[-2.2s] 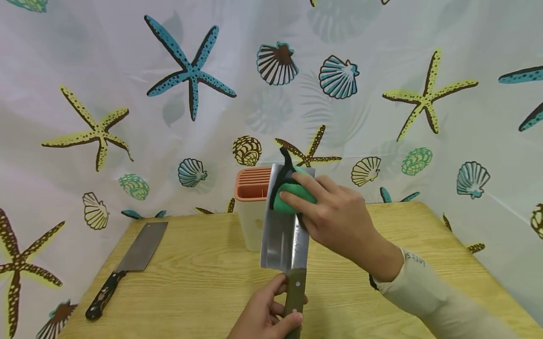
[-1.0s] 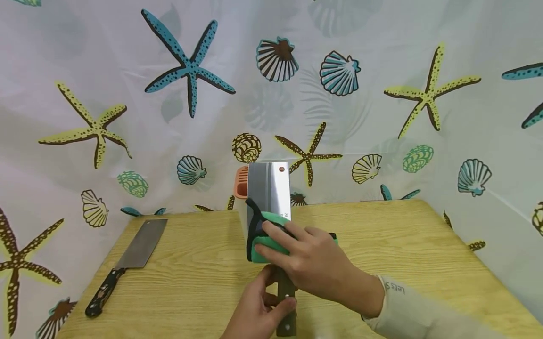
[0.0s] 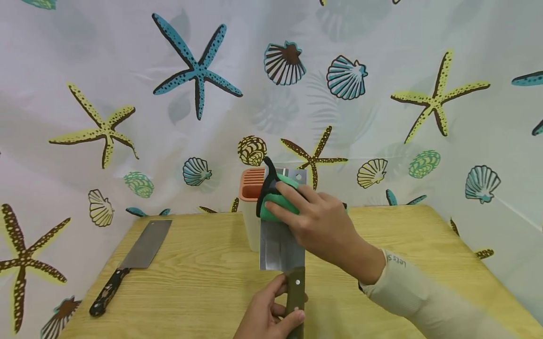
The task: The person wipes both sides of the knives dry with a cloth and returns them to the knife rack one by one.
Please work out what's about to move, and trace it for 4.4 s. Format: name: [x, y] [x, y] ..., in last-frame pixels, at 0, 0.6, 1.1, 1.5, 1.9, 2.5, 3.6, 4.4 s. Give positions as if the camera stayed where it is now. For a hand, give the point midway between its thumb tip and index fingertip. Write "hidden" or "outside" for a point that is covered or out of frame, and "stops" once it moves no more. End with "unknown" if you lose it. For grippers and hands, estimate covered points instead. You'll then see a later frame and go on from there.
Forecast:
cleaver with olive-brown handle: [283, 247] [270, 229] [259, 221] [260, 221] [266, 225] [262, 219] [277, 228] [272, 223]
green cloth with black trim: [280, 200] [272, 245] [283, 268] [282, 255] [290, 237] [285, 266] [300, 252] [299, 245]
left hand: [303, 282] [292, 271] [289, 264] [288, 262] [290, 263] [288, 261] [297, 271] [299, 268]
right hand: [276, 206] [269, 253] [281, 274] [279, 254] [289, 234] [287, 268] [296, 259] [293, 249]

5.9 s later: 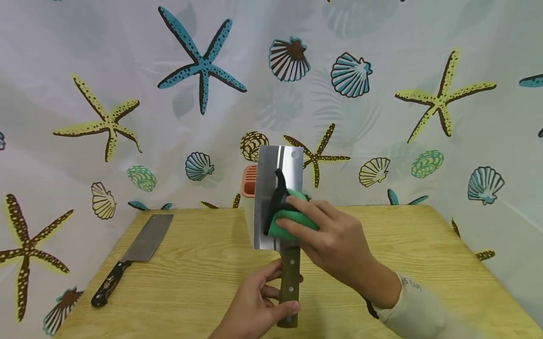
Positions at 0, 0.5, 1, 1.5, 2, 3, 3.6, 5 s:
cleaver with olive-brown handle: [278, 226] [294, 238] [296, 243] [286, 232] [296, 241] [292, 237] [300, 240] [301, 234]
green cloth with black trim: [291, 218] [314, 181] [311, 178] [287, 216] [301, 184] [292, 220] [306, 206] [342, 237]
left hand: [301, 273] [308, 285] [311, 290] [304, 280] [314, 290] [310, 283] [314, 289] [313, 286]
right hand: [288, 223] [308, 186] [306, 181] [286, 218] [298, 188] [291, 224] [303, 210] [334, 236]

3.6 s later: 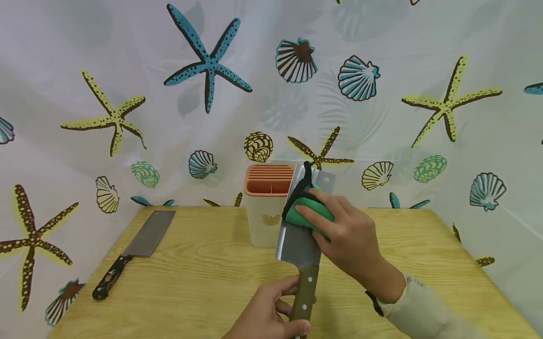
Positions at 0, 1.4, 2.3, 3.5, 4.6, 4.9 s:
cleaver with olive-brown handle: [301, 241] [303, 235] [281, 227] [272, 175] [273, 146] [274, 142]
green cloth with black trim: [309, 208] [342, 239] [325, 269] [342, 278] stops
left hand: [315, 290] [313, 288] [285, 274] [271, 194] [283, 122] [286, 115]
right hand: [305, 211] [335, 239] [316, 264] [292, 182] stops

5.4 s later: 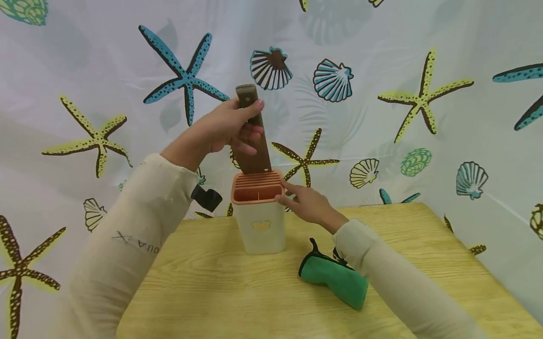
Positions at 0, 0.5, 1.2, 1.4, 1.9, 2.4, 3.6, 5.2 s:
cleaver with olive-brown handle: [252, 141] [254, 137] [254, 152] [256, 157] [258, 161] [260, 159] stops
left hand: [265, 109] [264, 99] [258, 114] [261, 121] [266, 138] [266, 149] [257, 161] unknown
right hand: [279, 187] [279, 188] [279, 188] [279, 188] [279, 189] [279, 189] [280, 190] [313, 266]

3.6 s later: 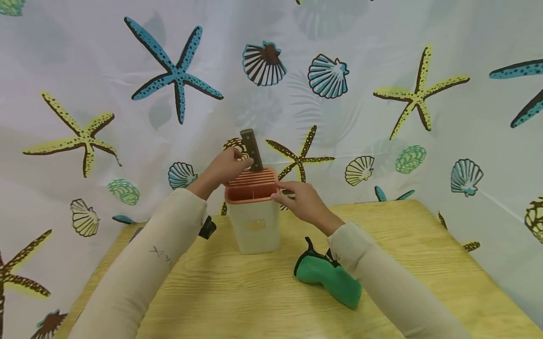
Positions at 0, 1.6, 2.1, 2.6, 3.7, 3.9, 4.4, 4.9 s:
cleaver with black handle: hidden hidden hidden hidden [143, 238] [156, 239] [200, 247] [244, 249]
green cloth with black trim: [328, 277] [323, 277] [324, 277] [321, 276] [322, 263] [316, 244] [277, 207] [253, 197]
right hand: [274, 189] [308, 265] [310, 266] [312, 264] [312, 246] [306, 228] [274, 193] [252, 195]

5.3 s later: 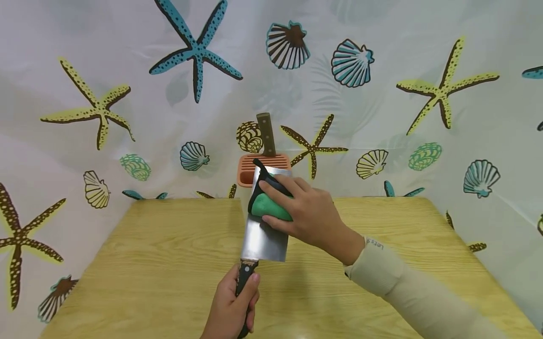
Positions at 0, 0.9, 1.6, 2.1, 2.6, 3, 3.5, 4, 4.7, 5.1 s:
cleaver with black handle: [266, 235] [269, 225] [278, 236] [270, 230] [271, 227] [278, 238] [272, 231] [268, 227] stops
green cloth with black trim: [273, 201] [276, 218] [288, 190] [281, 217] [280, 229] [292, 185] [282, 211] [274, 227] [279, 203] [279, 198]
left hand: [263, 270] [268, 263] [273, 273] [268, 268] [268, 268] [273, 274] [268, 268] stops
right hand: [265, 201] [266, 216] [279, 191] [272, 217] [271, 226] [290, 183] [280, 210] [271, 221] [282, 201] [277, 206]

